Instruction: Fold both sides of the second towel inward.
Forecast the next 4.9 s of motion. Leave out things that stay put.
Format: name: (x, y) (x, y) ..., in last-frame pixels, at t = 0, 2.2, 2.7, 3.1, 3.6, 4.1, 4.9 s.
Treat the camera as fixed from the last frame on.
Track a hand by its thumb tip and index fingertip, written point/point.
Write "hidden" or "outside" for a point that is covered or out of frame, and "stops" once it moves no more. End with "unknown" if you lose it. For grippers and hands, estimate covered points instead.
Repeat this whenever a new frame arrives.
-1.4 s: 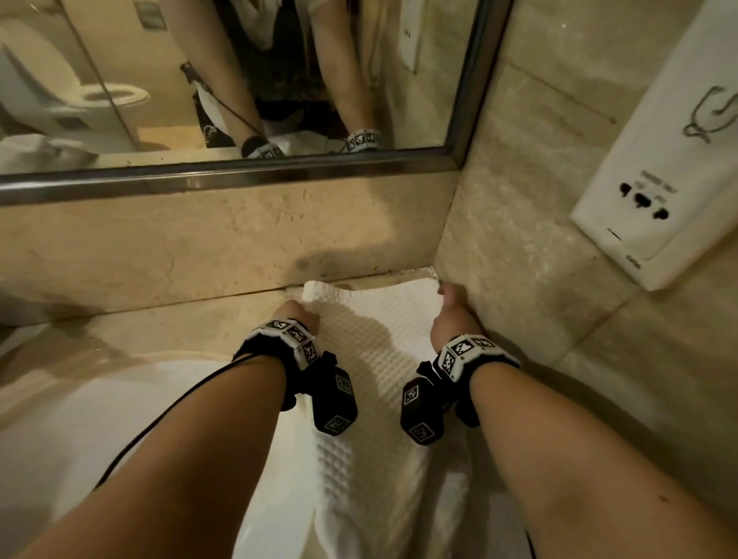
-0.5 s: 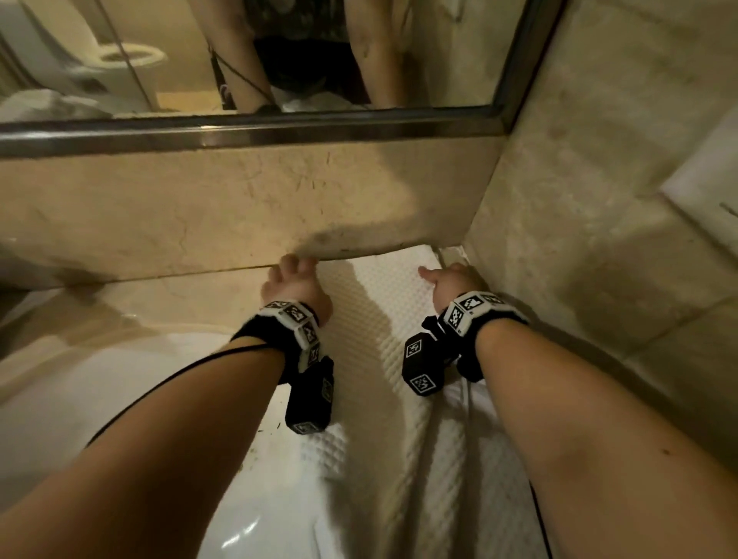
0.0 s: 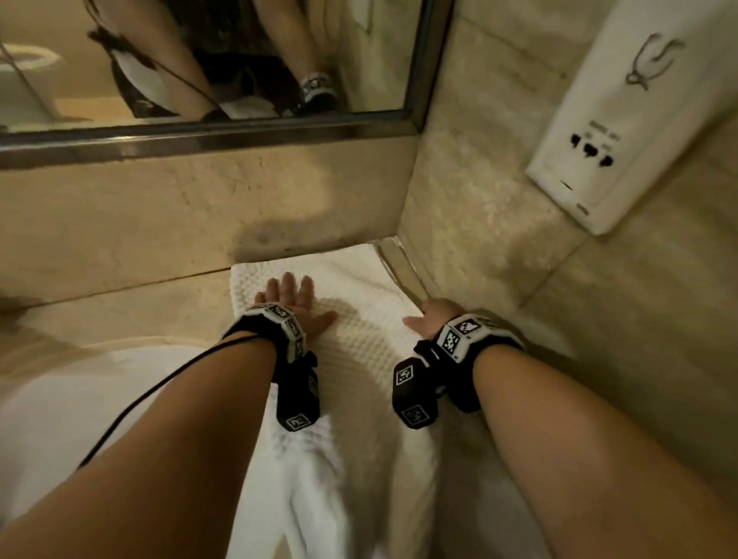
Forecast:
white textured towel: (352, 421) (368, 436) (382, 504) (397, 536) outside outside outside
right hand: (405, 317)/(427, 313) (456, 382)/(459, 375) (436, 436)/(463, 427) (499, 503)/(506, 483) outside/(541, 519) outside outside

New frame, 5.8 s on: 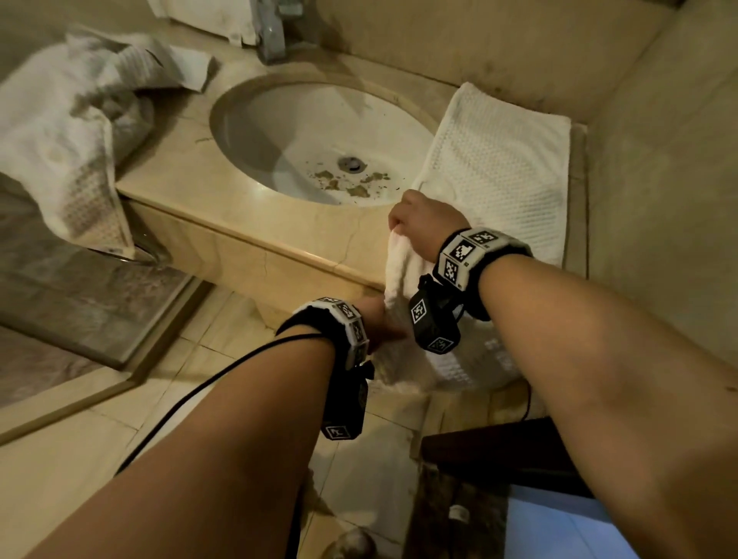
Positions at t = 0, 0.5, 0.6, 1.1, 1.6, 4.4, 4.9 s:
white textured towel: (479, 231) (464, 252) (466, 253) (471, 254) (468, 265) hidden (479, 222)
left hand: (406, 332)/(394, 330) (400, 313)/(380, 300) (402, 308)/(379, 299) (389, 304)/(379, 286) (372, 316)/(372, 311) unknown
right hand: (398, 223)/(391, 226) (474, 277)/(489, 249) (477, 275)/(493, 247) (551, 313)/(558, 313) (521, 338)/(554, 347) unknown

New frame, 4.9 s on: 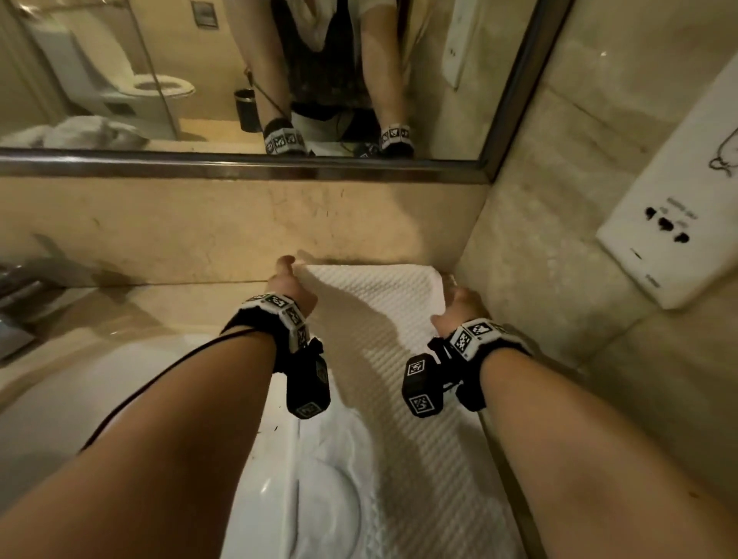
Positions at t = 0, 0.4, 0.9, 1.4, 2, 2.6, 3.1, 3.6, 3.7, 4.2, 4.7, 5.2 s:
white textured towel: (392, 444) (387, 429) (391, 426) (399, 528) (402, 527) (391, 536) (394, 538) (400, 535) (399, 529) (391, 506) (392, 504) (391, 500)
right hand: (431, 317)/(448, 300) (437, 308)/(444, 306) (428, 298)/(445, 288) (527, 368)/(536, 328) outside outside outside outside outside outside outside outside

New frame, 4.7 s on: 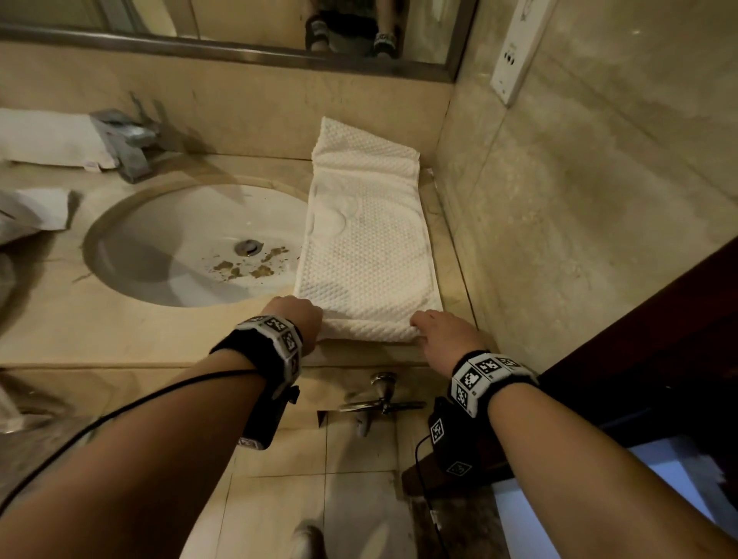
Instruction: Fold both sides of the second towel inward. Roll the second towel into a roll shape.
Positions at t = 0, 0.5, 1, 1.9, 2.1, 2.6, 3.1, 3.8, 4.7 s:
white textured towel: (367, 236) (367, 245) (363, 239) (365, 246) (369, 244) (369, 236) (364, 246) (361, 252) (364, 256)
left hand: (312, 332)/(310, 323) (313, 313)/(318, 303) (323, 318)/(325, 300) (344, 299)/(339, 278) (331, 301)/(335, 285) (331, 280)/(332, 260) (325, 296)/(336, 262) (332, 294)/(337, 266) (334, 291)/(341, 266)
right hand: (418, 336)/(411, 322) (412, 314)/(407, 309) (405, 304)/(410, 308) (385, 298)/(385, 291) (378, 293)/(385, 286) (384, 295)/(393, 285) (368, 294)/(390, 283) (376, 283)/(379, 274) (389, 296)/(396, 280)

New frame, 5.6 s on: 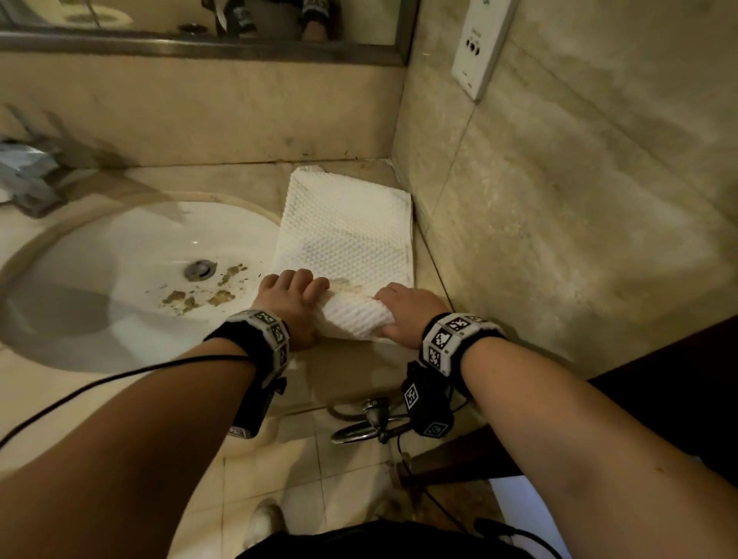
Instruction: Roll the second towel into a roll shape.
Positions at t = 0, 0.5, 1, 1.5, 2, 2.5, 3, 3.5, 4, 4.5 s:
white textured towel: (346, 277) (343, 285) (352, 295) (351, 299) (347, 293) (358, 296) (355, 298) (360, 293) (359, 301) (353, 299)
left hand: (321, 329)/(327, 275) (320, 329)/(324, 292) (316, 342)/(333, 290) (330, 342)/(342, 292) (304, 354)/(311, 297) (329, 322)/(343, 273) (326, 318)/(346, 268) (329, 307)/(355, 259) (332, 326)/(342, 277) (329, 317)/(339, 259)
right hand: (372, 328)/(373, 296) (373, 335)/(359, 294) (353, 346)/(354, 316) (362, 356)/(358, 304) (360, 317)/(354, 286) (364, 333)/(359, 297) (356, 314)/(367, 287) (362, 323)/(371, 274) (375, 302)/(377, 276) (378, 327)/(367, 274)

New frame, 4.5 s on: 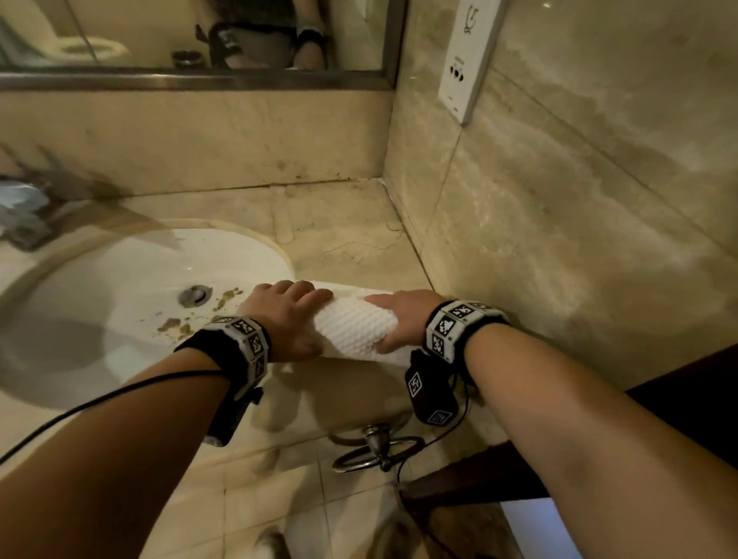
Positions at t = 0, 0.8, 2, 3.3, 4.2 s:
white textured towel: (349, 324) (340, 331) (326, 325) outside outside
left hand: (325, 344)/(334, 283) (304, 350)/(318, 299) (288, 345)/(304, 279) outside outside
right hand: (375, 351)/(362, 297) (376, 356)/(358, 294) (359, 354)/(341, 278) (66, 327)/(26, 241) outside

